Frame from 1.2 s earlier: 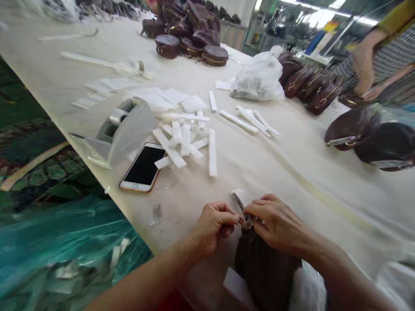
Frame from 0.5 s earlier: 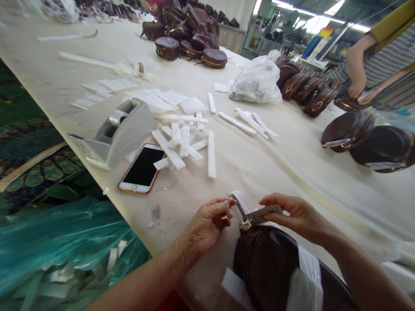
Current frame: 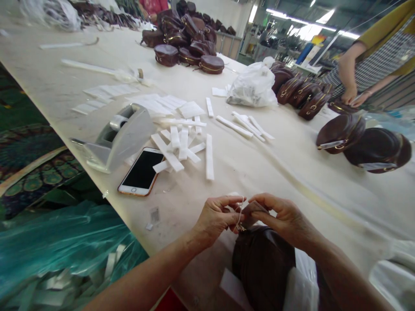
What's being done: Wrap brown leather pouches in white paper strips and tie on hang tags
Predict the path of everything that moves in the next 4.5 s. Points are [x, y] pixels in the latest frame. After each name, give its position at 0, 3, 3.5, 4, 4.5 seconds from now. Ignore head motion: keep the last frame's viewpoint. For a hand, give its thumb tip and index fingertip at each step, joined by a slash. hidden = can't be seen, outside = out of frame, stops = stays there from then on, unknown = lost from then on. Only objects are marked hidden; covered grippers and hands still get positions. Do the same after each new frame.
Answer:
brown oval leather pouch: [340, 133] [340, 133] [347, 131] [330, 175] [323, 253]
left hand: [250, 219]/[246, 202] [311, 221]/[312, 218] unknown
right hand: [251, 212]/[248, 213] outside [342, 132]/[355, 129] [377, 184]/[376, 180] outside/[393, 302]

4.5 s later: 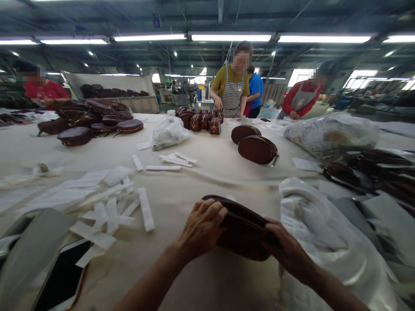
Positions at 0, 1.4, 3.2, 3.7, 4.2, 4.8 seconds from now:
brown oval leather pouch: [239, 228] [233, 227] hidden [237, 233] [232, 233] [230, 241]
wide glossy white wrapping strip: hidden hidden hidden [290, 239] [262, 230] [211, 215]
left hand: [225, 226]/[227, 214] [229, 240]/[236, 219] unknown
right hand: [266, 240]/[262, 231] [242, 244]/[239, 216] outside [287, 199]/[291, 203] unknown

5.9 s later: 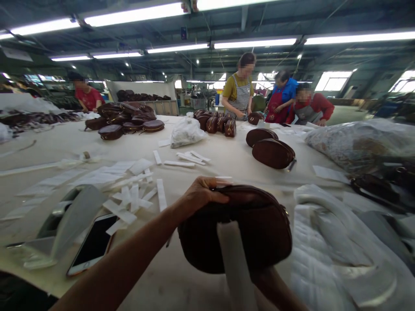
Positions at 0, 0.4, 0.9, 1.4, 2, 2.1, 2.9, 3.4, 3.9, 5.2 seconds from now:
brown oval leather pouch: [235, 229] [235, 227] [223, 235] [227, 241] [234, 247] [232, 245] [229, 243] [228, 243] [229, 243] [230, 252]
wide glossy white wrapping strip: [232, 251] [233, 246] [219, 250] [226, 246] [235, 248] [235, 245] [232, 246] [232, 247] [233, 247] [233, 251]
short white foam strip: [161, 194] [161, 194] [161, 194] [161, 194] [161, 194] [161, 194] [173, 183] [182, 227] [181, 227] [192, 210]
left hand: [231, 202]/[231, 184] [230, 199]/[230, 186] [228, 209]/[230, 199] [232, 221]/[233, 218] [229, 220]/[224, 219] [229, 222]/[223, 218] [174, 193]/[171, 194] [216, 209]/[220, 208] [216, 209]/[219, 210] [224, 220]/[222, 214]
right hand: [234, 263]/[231, 260] outside unknown

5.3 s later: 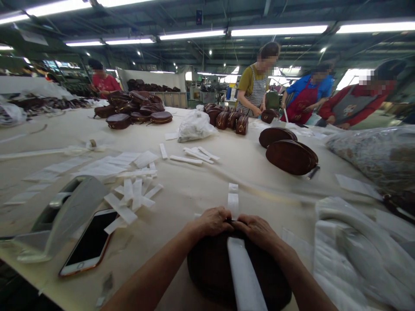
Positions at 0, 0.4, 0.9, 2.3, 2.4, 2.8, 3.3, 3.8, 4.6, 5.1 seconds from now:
brown oval leather pouch: [239, 271] [240, 271] [238, 268] [233, 247] [233, 247] [238, 266] [240, 265] [238, 271] [240, 263] [234, 265]
wide glossy white wrapping strip: [243, 270] [244, 270] [241, 271] [236, 252] [236, 252] [242, 268] [242, 266] [240, 268] [236, 271] [239, 274]
short white foam strip: [198, 216] [199, 214] hidden hidden hidden [222, 219] stops
left hand: [233, 231]/[231, 225] [231, 230]/[230, 228] [224, 227]/[226, 222] [223, 230]/[230, 231] [223, 229]/[228, 231] [228, 234]/[232, 236] [224, 236]/[229, 238] [226, 232]/[227, 239] [223, 228]/[230, 227] outside/[240, 269]
right hand: [234, 222]/[236, 230] [235, 222]/[238, 231] [246, 217]/[245, 228] [237, 225]/[239, 231] [237, 225]/[239, 231] [237, 224]/[238, 232] [226, 204]/[231, 209] [238, 241]/[233, 245] [239, 286]/[227, 277] outside/[233, 278]

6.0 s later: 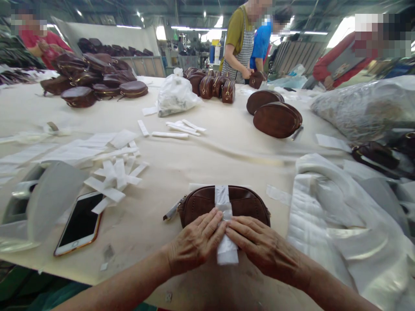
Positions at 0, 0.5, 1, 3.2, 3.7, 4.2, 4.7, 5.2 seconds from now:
brown oval leather pouch: [224, 214] [225, 212] [225, 212] hidden [238, 219] [233, 218] [233, 219] [230, 216]
wide glossy white wrapping strip: [225, 220] [225, 219] [226, 222] hidden [238, 224] [233, 224] stops

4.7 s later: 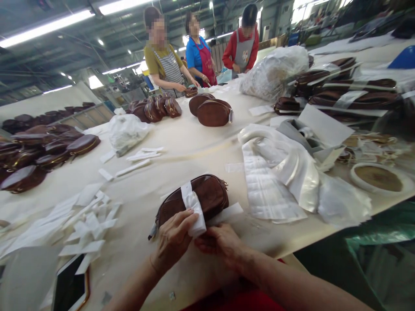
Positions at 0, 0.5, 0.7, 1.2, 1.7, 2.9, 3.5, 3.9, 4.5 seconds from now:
long white foam strip: [214, 219] [204, 217] [196, 220] [180, 221] [180, 221] [180, 221] [180, 221] [180, 221] [195, 211]
left hand: [192, 226]/[197, 217] [193, 233]/[199, 221] [192, 232]/[199, 220] [194, 232]/[201, 223] [191, 233]/[197, 223] [206, 241]/[202, 221] [192, 227]/[199, 217] [193, 229]/[200, 217] [194, 232]/[201, 220]
right hand: [203, 232]/[201, 232] [200, 233]/[199, 238] [210, 226]/[210, 229] [214, 231]/[215, 237] [206, 225]/[196, 224] [209, 224]/[200, 224] [219, 219]/[205, 212] [211, 230]/[213, 232] [205, 224]/[206, 227]

